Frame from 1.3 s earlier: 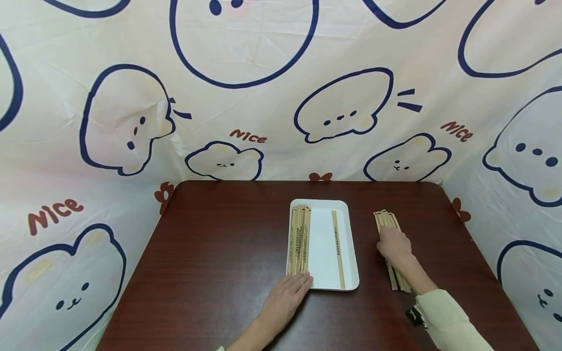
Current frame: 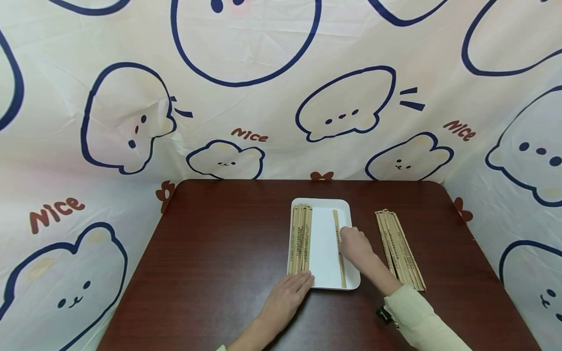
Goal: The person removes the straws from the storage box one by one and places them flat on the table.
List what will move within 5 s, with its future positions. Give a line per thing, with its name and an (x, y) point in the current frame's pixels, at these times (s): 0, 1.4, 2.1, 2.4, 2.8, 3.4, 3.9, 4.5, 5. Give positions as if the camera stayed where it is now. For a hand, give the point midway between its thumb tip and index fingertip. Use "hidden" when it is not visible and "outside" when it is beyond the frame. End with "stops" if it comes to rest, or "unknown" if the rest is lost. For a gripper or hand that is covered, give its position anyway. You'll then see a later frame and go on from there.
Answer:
paper-wrapped straw: (340, 249) (341, 248) (342, 244) (351, 241) (365, 238) (380, 244) (383, 247) stops
right hand: (339, 242) (333, 246) (339, 244) (348, 240) (363, 239) (378, 246) stops

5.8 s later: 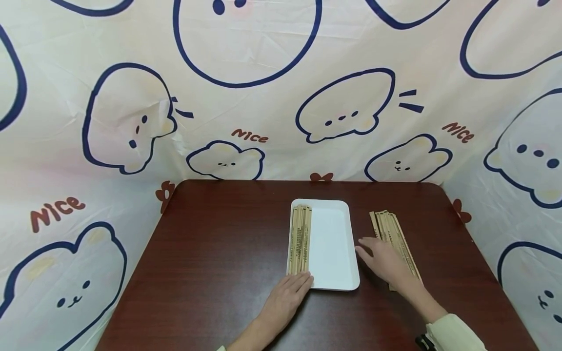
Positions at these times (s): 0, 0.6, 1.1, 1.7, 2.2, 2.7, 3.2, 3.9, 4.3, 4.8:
right hand: (352, 245) (332, 268) (329, 282) stops

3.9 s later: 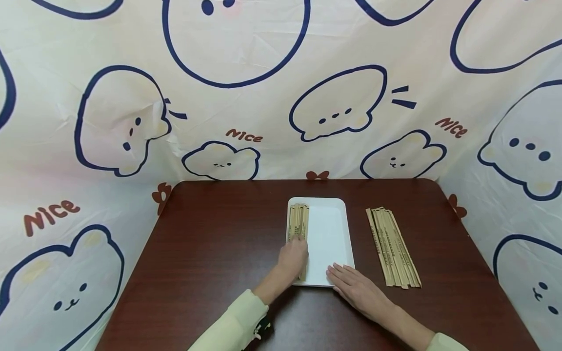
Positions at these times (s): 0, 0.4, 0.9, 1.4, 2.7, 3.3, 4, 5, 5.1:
paper-wrapped straw: hidden (305, 244) (304, 243) (300, 241) (254, 237) (252, 240) stops
left hand: (295, 244) (294, 250) (294, 250) (292, 248) (251, 245) (248, 249) (248, 245) (298, 248) (299, 250)

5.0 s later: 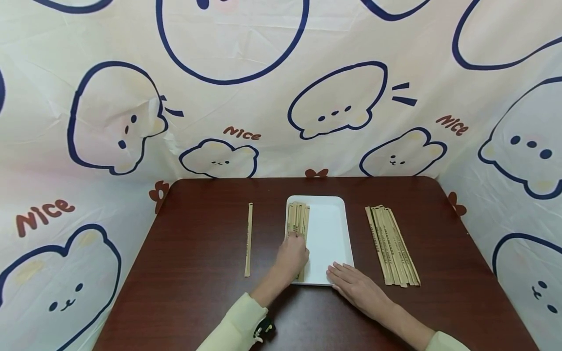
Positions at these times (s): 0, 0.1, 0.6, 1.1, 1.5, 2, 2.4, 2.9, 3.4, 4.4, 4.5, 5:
paper-wrapped straw: (305, 243) (305, 243) (305, 243) (305, 243) (307, 243) (309, 244) (309, 242) (296, 234) (278, 231) (246, 237) stops
left hand: (297, 247) (298, 249) (297, 253) (297, 251) (300, 251) (302, 252) (301, 251) (290, 245) (273, 242) (243, 244) stops

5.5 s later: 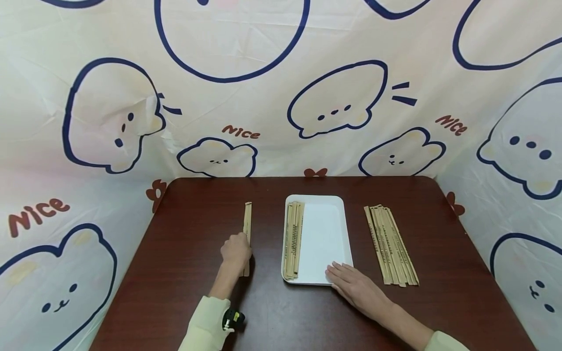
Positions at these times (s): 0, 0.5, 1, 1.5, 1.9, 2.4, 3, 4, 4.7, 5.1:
paper-wrapped straw: hidden hidden hidden hidden hidden hidden hidden (297, 241) (295, 239) (286, 237)
left hand: (240, 247) (240, 240) (263, 234) (293, 248) (294, 249) (289, 244) (289, 244) (291, 249) (289, 246) (282, 242)

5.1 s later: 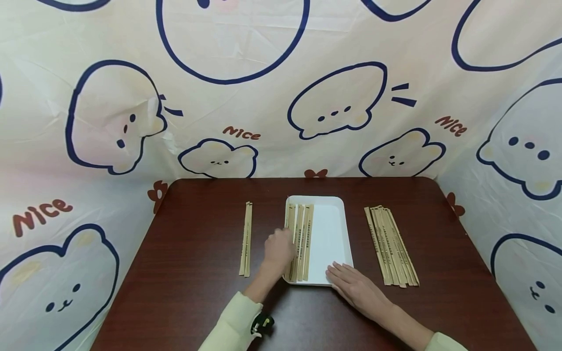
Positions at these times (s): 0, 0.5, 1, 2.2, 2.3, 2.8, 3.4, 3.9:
paper-wrapped straw: (286, 238) (266, 233) (249, 236) (244, 238) stops
left hand: (282, 243) (261, 240) (245, 240) (240, 242) (240, 242) (258, 233) (287, 239) (291, 248)

